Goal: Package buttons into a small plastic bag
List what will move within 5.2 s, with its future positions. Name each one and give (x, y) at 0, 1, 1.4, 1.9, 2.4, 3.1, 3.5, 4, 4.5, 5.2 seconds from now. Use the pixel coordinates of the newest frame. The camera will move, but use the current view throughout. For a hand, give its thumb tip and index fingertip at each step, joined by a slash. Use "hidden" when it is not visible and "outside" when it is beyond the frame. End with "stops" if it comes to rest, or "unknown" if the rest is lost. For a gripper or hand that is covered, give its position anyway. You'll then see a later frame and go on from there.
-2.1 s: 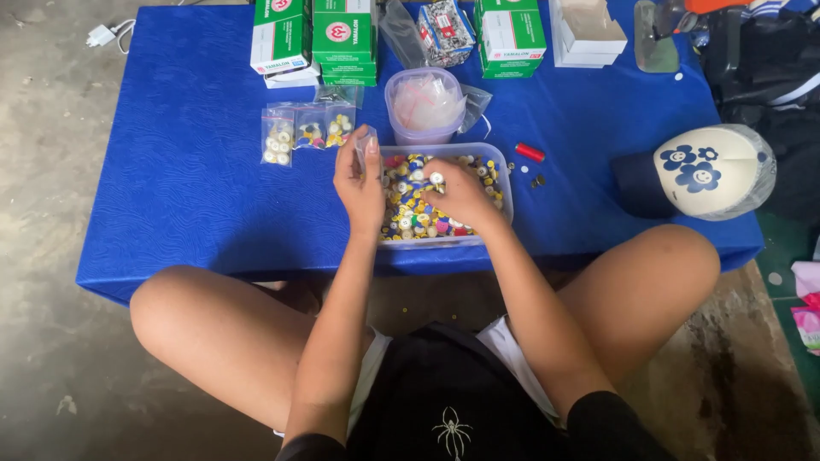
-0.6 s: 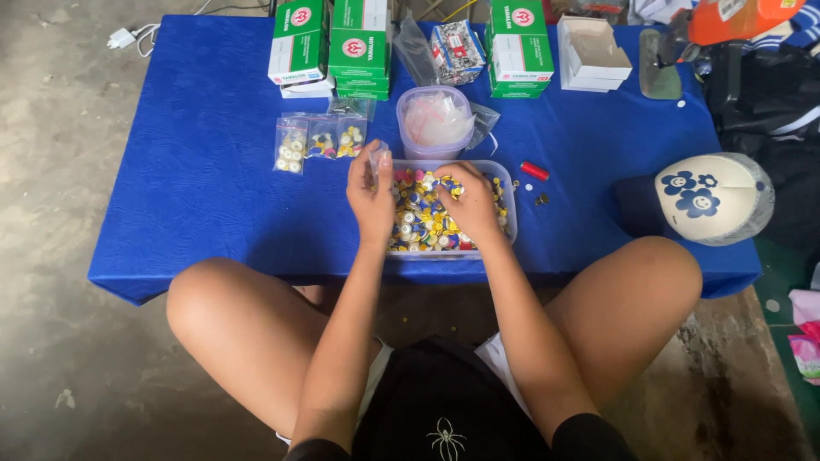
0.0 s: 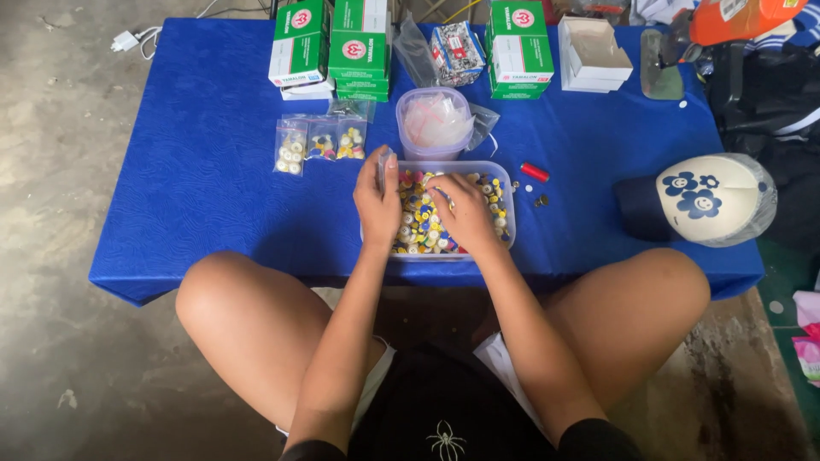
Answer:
small clear plastic zip bag: (383, 166) (367, 166) (387, 178) (401, 182) (414, 189) (426, 199) (432, 197) (434, 195) (431, 197) (417, 195)
handful of colored buttons: (445, 200) (457, 178) (461, 177) (460, 182) (461, 181) (466, 202) hidden hidden hidden hidden
left hand: (391, 159)/(386, 145) (366, 158)/(362, 147) (390, 174)/(379, 159) (422, 179)/(393, 155) (441, 190)/(406, 158) (458, 204)/(437, 166) (458, 204)/(437, 166) (456, 205)/(438, 168) (457, 204)/(438, 167) (447, 189)/(408, 156)
right hand: (431, 189)/(425, 188) (441, 164)/(437, 163) (449, 163)/(445, 179) (441, 171)/(440, 172) (467, 181)/(451, 162) (442, 184)/(427, 179) (454, 180)/(429, 175) (458, 181)/(429, 172) (446, 182)/(434, 177) (440, 238)/(444, 178)

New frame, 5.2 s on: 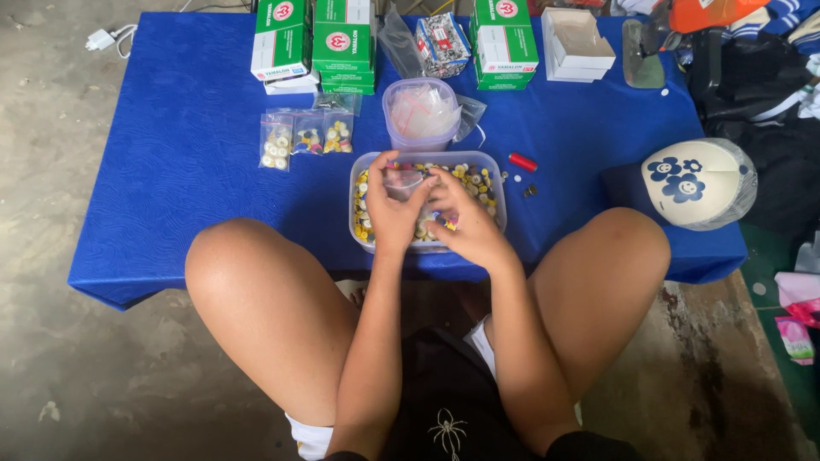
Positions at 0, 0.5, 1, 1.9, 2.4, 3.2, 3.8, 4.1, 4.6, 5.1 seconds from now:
small clear plastic zip bag: (405, 187) (446, 160) (447, 167) (452, 174) (442, 167) (418, 188) (434, 187) (431, 190) (402, 184) (434, 196)
left hand: (435, 180)/(396, 148) (428, 176)/(417, 160) (439, 188)/(431, 181) (432, 180)/(431, 177) (429, 177)/(429, 173) (421, 183)/(429, 161) (419, 197)/(429, 159) (420, 196)/(429, 160) (403, 170)/(408, 162) (455, 197)/(450, 171)
right hand: (429, 229)/(431, 169) (435, 189)/(440, 176) (437, 188)/(438, 175) (433, 187)/(436, 176) (429, 192)/(429, 180) (435, 201)/(430, 194) (450, 196)/(436, 194) (446, 198)/(434, 194) (440, 189)/(437, 167) (454, 192)/(445, 187)

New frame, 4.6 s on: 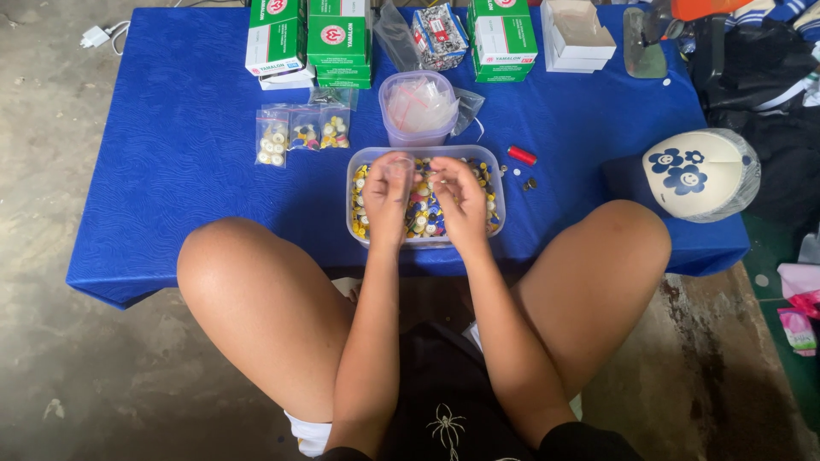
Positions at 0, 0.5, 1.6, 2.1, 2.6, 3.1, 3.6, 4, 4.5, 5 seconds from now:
small clear plastic zip bag: (398, 177) (430, 188) (408, 172) (403, 169) (403, 169) (402, 167) (403, 169) (410, 174) (429, 192) (428, 192)
left hand: (399, 163)/(405, 154) (452, 189)/(446, 163) (423, 170)/(408, 148) (413, 166)/(402, 149) (414, 165)/(403, 149) (413, 164)/(400, 148) (415, 166)/(400, 149) (430, 172)/(407, 148) (452, 192)/(438, 175) (450, 200)/(438, 172)
right hand: (437, 182)/(433, 159) (452, 184)/(442, 179) (427, 193)/(420, 185) (436, 175)/(429, 163) (429, 176)/(427, 171) (452, 173)/(444, 162) (423, 196)/(422, 183) (434, 180)/(424, 180) (459, 172)/(454, 167) (450, 174)/(440, 172)

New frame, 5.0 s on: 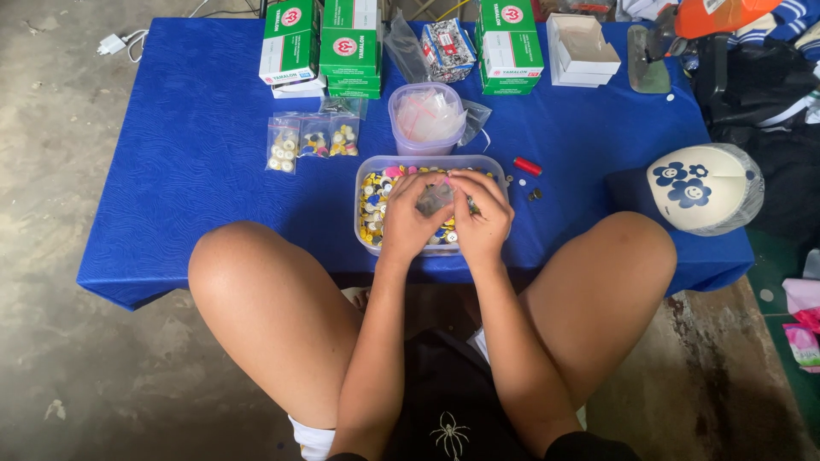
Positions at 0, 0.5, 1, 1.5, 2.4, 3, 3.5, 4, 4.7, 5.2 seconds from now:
small clear plastic zip bag: (434, 199) (437, 198) (411, 190) (438, 169) (434, 171) (428, 170) (429, 187) (399, 177) (401, 178) (406, 177)
left hand: (456, 207)/(444, 179) (458, 207)/(446, 179) (436, 186)/(409, 186) (437, 181)/(418, 167) (435, 183)/(430, 176) (435, 180)/(427, 171) (427, 189)/(437, 166) (408, 175)/(404, 161) (403, 175)/(402, 158) (421, 176)/(405, 155)
right hand: (457, 181)/(447, 179) (459, 180)/(449, 177) (456, 191)/(443, 164) (433, 195)/(437, 180) (425, 198)/(430, 177) (435, 196)/(432, 182) (445, 209)/(437, 197) (458, 187)/(456, 175) (427, 214)/(422, 200) (439, 194)/(434, 181)

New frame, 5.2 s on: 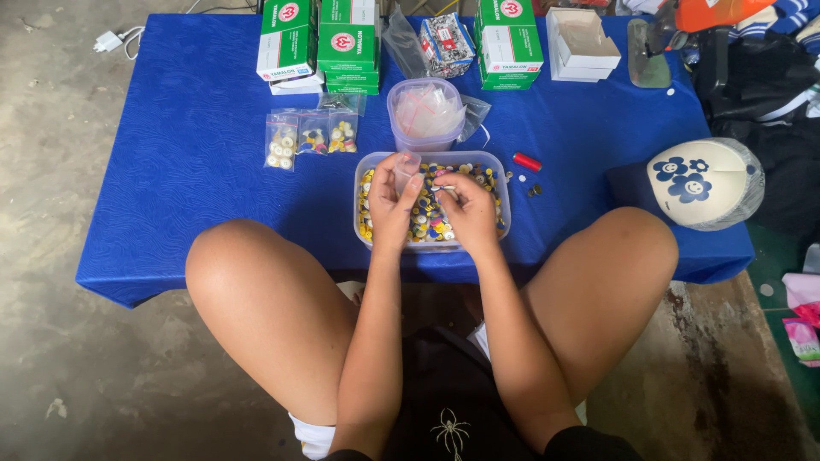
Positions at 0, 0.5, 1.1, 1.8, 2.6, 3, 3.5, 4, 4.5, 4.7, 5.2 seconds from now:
small clear plastic zip bag: (405, 173) (424, 178) (425, 185) (428, 193) (427, 193) (429, 193) (429, 197) (397, 208) (409, 168) (378, 161) (377, 163)
left hand: (420, 172)/(404, 151) (455, 183)/(430, 157) (454, 190)/(424, 165) (453, 202)/(427, 181) (452, 203)/(426, 168) (453, 206)/(427, 171) (453, 209)/(431, 173) (411, 187)/(387, 201) (420, 186)/(414, 189) (389, 174)/(388, 182) (385, 175)/(383, 184)
right hand: (439, 190)/(433, 177) (447, 187)/(445, 177) (451, 186)/(448, 176) (454, 183)/(453, 170) (463, 179)/(459, 161) (465, 177)/(464, 165) (452, 182)/(436, 169) (405, 236)/(404, 209) (430, 200)/(432, 171) (452, 189)/(453, 177) (445, 202)/(444, 185)

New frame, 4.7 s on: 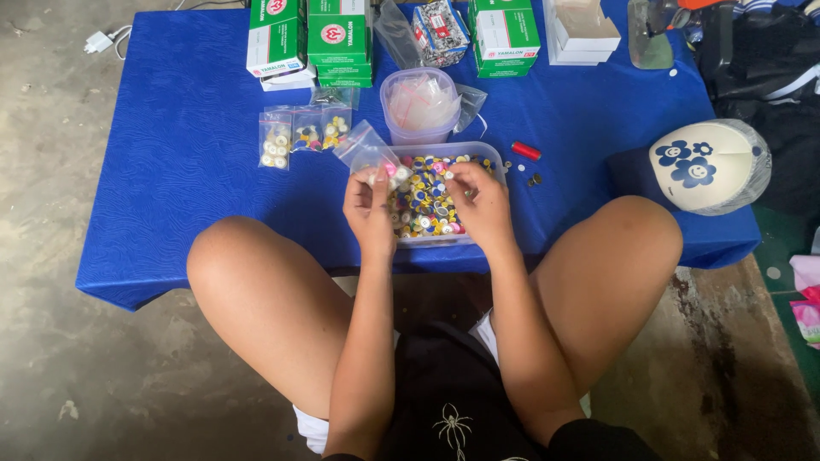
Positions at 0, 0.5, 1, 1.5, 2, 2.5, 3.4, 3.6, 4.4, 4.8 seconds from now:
small clear plastic zip bag: (370, 156) (369, 159) (367, 156) (367, 156) (369, 156) (369, 155) (373, 157) (389, 165) (412, 188) (416, 190)
left hand: (382, 169)/(381, 177) (378, 170)/(376, 180) (376, 170)/(374, 178) (378, 170)/(376, 179) (380, 170)/(378, 179) (379, 170)/(377, 180) (383, 173)/(381, 178) (398, 174)/(391, 176) (425, 181)/(414, 168) (424, 176)/(429, 183)
right hand: (447, 183)/(448, 170) (441, 195)/(440, 177) (469, 175)/(463, 163) (436, 190)/(436, 182) (446, 182)/(447, 175) (445, 173)/(449, 170) (447, 180)/(451, 172) (444, 168)/(448, 162) (430, 180)/(423, 169) (428, 180)/(421, 170)

